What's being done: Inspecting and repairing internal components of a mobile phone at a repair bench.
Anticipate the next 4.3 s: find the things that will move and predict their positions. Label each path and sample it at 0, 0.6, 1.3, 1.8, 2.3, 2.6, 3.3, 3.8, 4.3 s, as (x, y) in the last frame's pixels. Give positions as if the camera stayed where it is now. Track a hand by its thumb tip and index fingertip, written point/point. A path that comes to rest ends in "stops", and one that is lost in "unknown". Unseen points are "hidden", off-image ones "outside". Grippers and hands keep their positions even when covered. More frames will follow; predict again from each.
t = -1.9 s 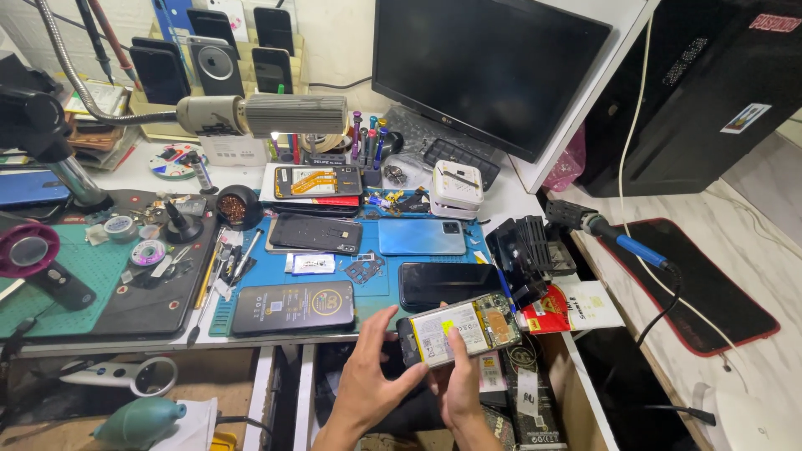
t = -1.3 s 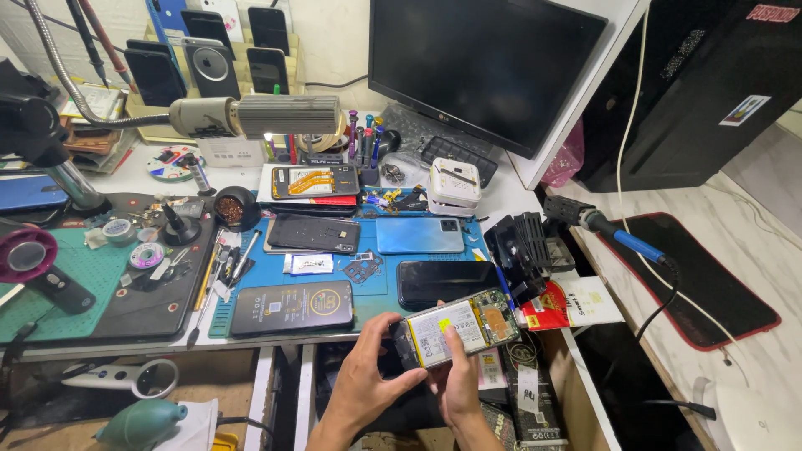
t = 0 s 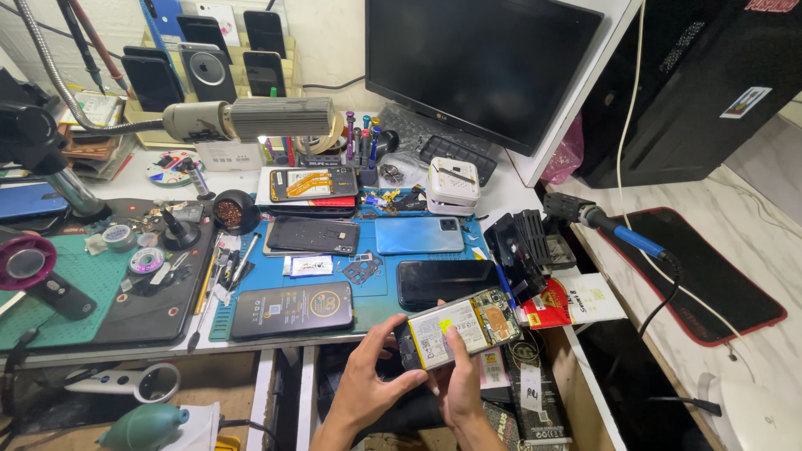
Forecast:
left hand: (423, 373)/(405, 317) (425, 372)/(404, 311) (422, 370)/(396, 306) (397, 336)/(392, 355) (403, 336)/(372, 303) outside/(531, 404) (407, 348)/(403, 387) (414, 356)/(399, 389) (415, 360)/(401, 395)

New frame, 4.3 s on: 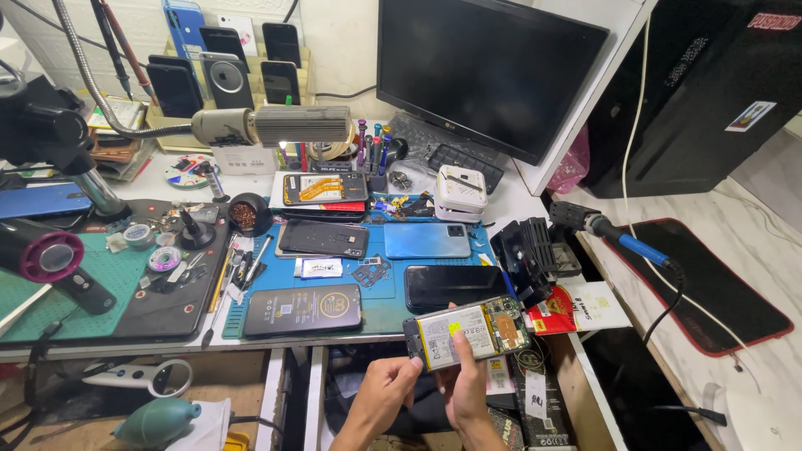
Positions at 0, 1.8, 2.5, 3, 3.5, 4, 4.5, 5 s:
left hand: (420, 361)/(406, 396) outside outside (435, 335)/(406, 295) (414, 351)/(395, 314) (407, 354)/(388, 314) (401, 352)/(381, 311) (401, 352)/(381, 311)

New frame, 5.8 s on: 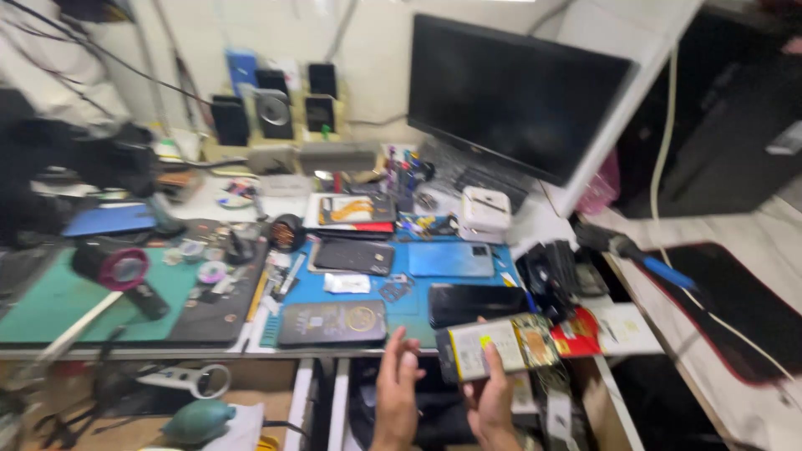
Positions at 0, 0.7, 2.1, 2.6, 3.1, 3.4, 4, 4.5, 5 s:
opened phone with exposed battery: (497, 347) (490, 359) (489, 358) (491, 358) (490, 358) (492, 356) (488, 354) (485, 356) (466, 366)
left hand: (409, 356)/(403, 330) (445, 380)/(451, 366) (451, 386)/(455, 361) (445, 382)/(453, 361) (450, 387)/(453, 365) (450, 390)/(425, 335) (443, 399)/(430, 347) (432, 398)/(432, 347) (446, 402)/(442, 410)
right hand: (487, 344)/(483, 322) (483, 356)/(475, 332) (484, 354)/(475, 331) (486, 353)/(475, 331) (482, 356)/(475, 331) (484, 353)/(477, 329) (475, 354)/(469, 330) (474, 354)/(467, 335) (463, 363)/(440, 353)

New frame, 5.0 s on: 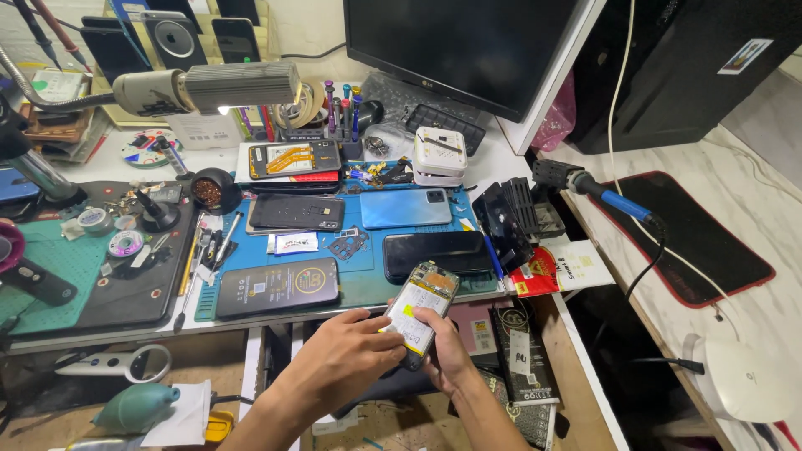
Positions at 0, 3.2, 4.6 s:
opened phone with exposed battery: (417, 313) (452, 304) (445, 298)
left hand: (395, 352)/(392, 360) (411, 320)/(397, 296) (405, 328)/(403, 302)
right hand: (415, 310)/(392, 302) (448, 304)/(441, 279) (415, 317)/(418, 298)

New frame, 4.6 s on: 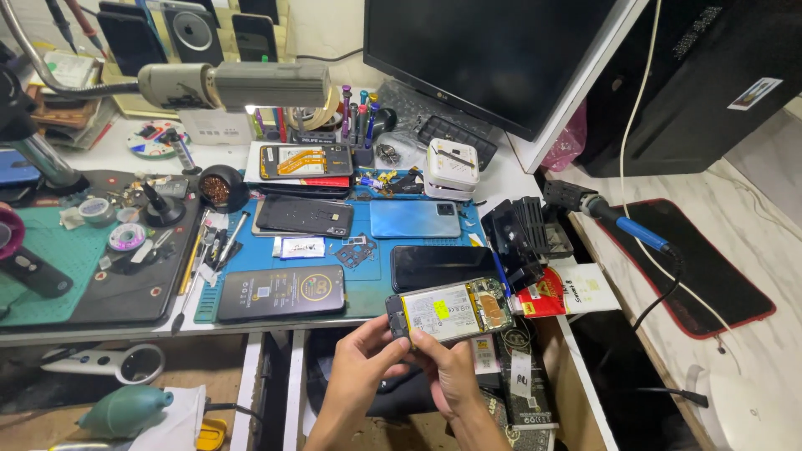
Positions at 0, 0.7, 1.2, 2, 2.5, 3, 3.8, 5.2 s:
opened phone with exposed battery: (449, 313) (442, 314) (444, 316) (438, 317) (434, 319) (433, 322) (429, 328) (446, 320)
left hand: (407, 342)/(406, 314) (400, 347)/(395, 318) (391, 336)/(399, 313) (393, 335)/(393, 315) (380, 325)/(384, 303) (377, 325)/(382, 310) (370, 323)/(375, 313) (389, 329)/(391, 319)
right hand: (417, 330)/(419, 311) (406, 345)/(410, 315) (412, 341)/(422, 305) (409, 342)/(409, 314) (397, 349)/(405, 317) (415, 339)/(403, 320) (412, 337)/(404, 320) (429, 324)/(429, 307)

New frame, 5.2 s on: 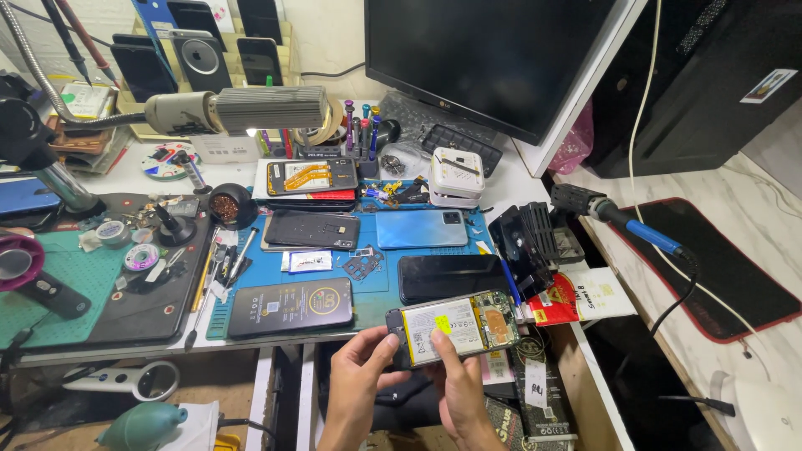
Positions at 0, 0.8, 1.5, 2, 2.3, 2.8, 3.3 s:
left hand: (394, 339)/(398, 330) (407, 351)/(401, 335) (412, 352)/(413, 334) (414, 354)/(413, 337) (424, 361)/(422, 341) (419, 364)/(426, 342) (414, 354)/(421, 346)
right hand: (436, 334)/(436, 316) (438, 336)/(442, 314) (443, 333)/(446, 315) (427, 343)/(432, 315) (425, 347)/(435, 319) (431, 346)/(444, 315) (423, 349)/(436, 319)

